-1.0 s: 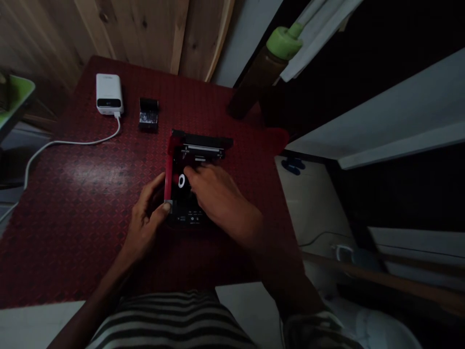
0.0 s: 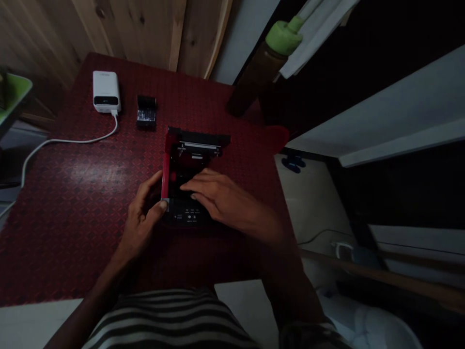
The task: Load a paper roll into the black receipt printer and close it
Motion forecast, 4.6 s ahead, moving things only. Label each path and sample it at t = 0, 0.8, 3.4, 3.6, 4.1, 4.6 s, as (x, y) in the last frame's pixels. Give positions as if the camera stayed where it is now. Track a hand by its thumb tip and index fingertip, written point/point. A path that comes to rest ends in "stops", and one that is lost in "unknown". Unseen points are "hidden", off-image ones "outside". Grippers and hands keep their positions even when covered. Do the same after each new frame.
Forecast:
black paper roll with white end: (189, 181) hidden (195, 188) (189, 182) (188, 179) (258, 156)
left hand: (167, 198)/(165, 172) (173, 158)/(170, 163) (165, 201)/(166, 180) stops
right hand: (191, 192)/(182, 204) (207, 205)/(192, 204) (202, 214)/(188, 202) (194, 178)/(184, 183) (186, 181)/(180, 180) (249, 157)/(254, 149)

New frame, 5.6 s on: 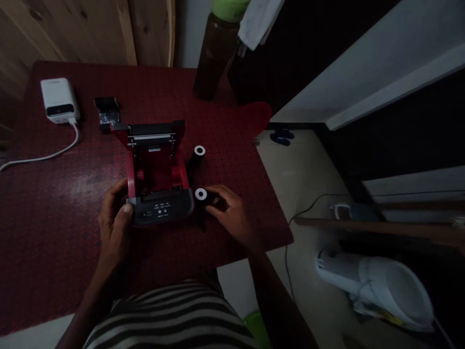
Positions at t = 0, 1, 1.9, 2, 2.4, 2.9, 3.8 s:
black paper roll with white end: (201, 198) (146, 183) (154, 179) stops
left hand: (129, 201)/(130, 180) (131, 203)/(132, 181) (131, 203)/(131, 181) (131, 203)/(131, 181) (131, 202)/(132, 182) (130, 202)/(132, 181) (115, 158)/(110, 137)
right hand: (208, 206)/(202, 191) (161, 183)/(155, 183) (162, 173)/(160, 178) (161, 176)/(155, 181) (165, 186)/(152, 189) (163, 179)/(152, 181) (168, 179)/(161, 188)

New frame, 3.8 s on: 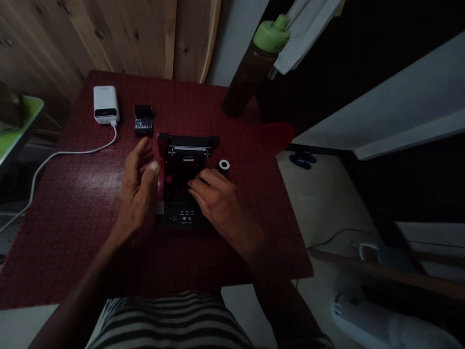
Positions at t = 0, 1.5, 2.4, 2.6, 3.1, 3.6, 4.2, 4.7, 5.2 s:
left hand: (157, 162)/(151, 141) (169, 178)/(162, 165) (169, 189)/(161, 168) (164, 192)/(160, 175) (161, 202)/(159, 179) stops
right hand: (194, 187)/(186, 194) (195, 195)/(188, 203) (197, 209)/(192, 191) (209, 214)/(206, 193) (209, 226)/(213, 207) (207, 225)/(210, 207) (207, 176)/(199, 167) (193, 175)/(187, 178) (183, 185)/(179, 183)

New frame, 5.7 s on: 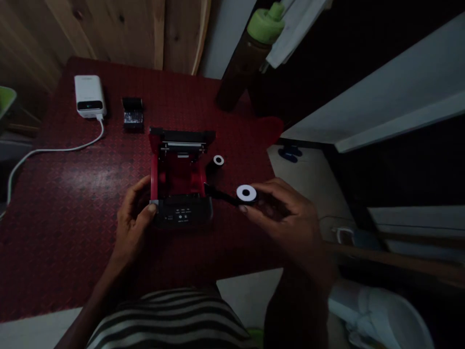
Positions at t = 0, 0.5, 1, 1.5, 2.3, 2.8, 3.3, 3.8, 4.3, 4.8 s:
black paper roll with white end: (217, 165) (217, 165) (217, 165) (227, 163) (178, 173) (179, 178) (179, 180) (180, 183) hidden hidden
black paper roll with white end: (244, 198) (224, 217) stops
left hand: (155, 201)/(151, 178) (152, 201)/(149, 179) (153, 200)/(148, 179) (153, 200)/(150, 178) (154, 201)/(152, 180) (154, 201)/(152, 180) (154, 202)/(151, 180) (146, 131)/(155, 125) (163, 187)/(152, 162) (165, 189)/(155, 163)
right hand: (239, 203)/(240, 193) (223, 221)/(218, 211) (249, 195)/(241, 187) (219, 168)/(220, 159) (185, 179)/(175, 179) (180, 178)/(172, 178) (176, 192)/(173, 201) (189, 201)/(181, 208) (194, 208)/(184, 207) (195, 207)/(181, 203)

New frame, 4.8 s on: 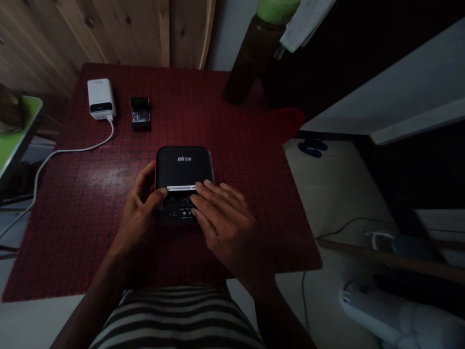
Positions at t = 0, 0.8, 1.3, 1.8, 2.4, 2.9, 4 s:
black paper roll with white end: hidden hidden (185, 178) (184, 176) (182, 172) (227, 166) (226, 161)
left hand: (168, 185)/(160, 161) (163, 198)/(159, 173) (161, 198)/(157, 174) stops
right hand: (198, 204)/(185, 199) (210, 223)/(221, 196) (212, 223)/(223, 196) (188, 173)/(176, 176) (184, 175)/(176, 165) (216, 180)/(217, 164) (240, 212)/(240, 202)

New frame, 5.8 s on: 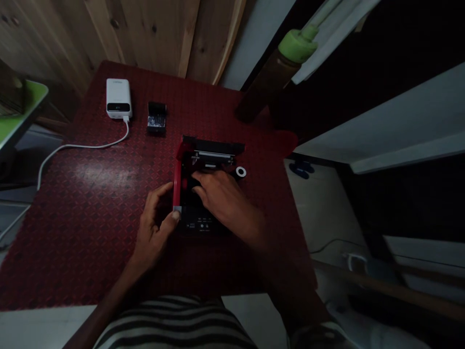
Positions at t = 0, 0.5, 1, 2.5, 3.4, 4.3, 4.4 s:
black and red receipt printer: (204, 187) (205, 188) (209, 189) (208, 197) (205, 198) stops
black paper roll with white end: (199, 187) (200, 188) (204, 187) (204, 200) hidden hidden hidden
left hand: (177, 207)/(174, 185) (177, 207)/(174, 184) (180, 152)/(177, 137) (185, 145)/(184, 150) (183, 197)/(179, 168) (179, 209)/(178, 181) (180, 209)/(177, 181)
right hand: (197, 186)/(189, 188) (205, 196)/(196, 204) (215, 197)/(209, 205) (223, 196)/(208, 198) (216, 219)/(206, 212) (208, 232)/(218, 209) (208, 234)/(219, 209)

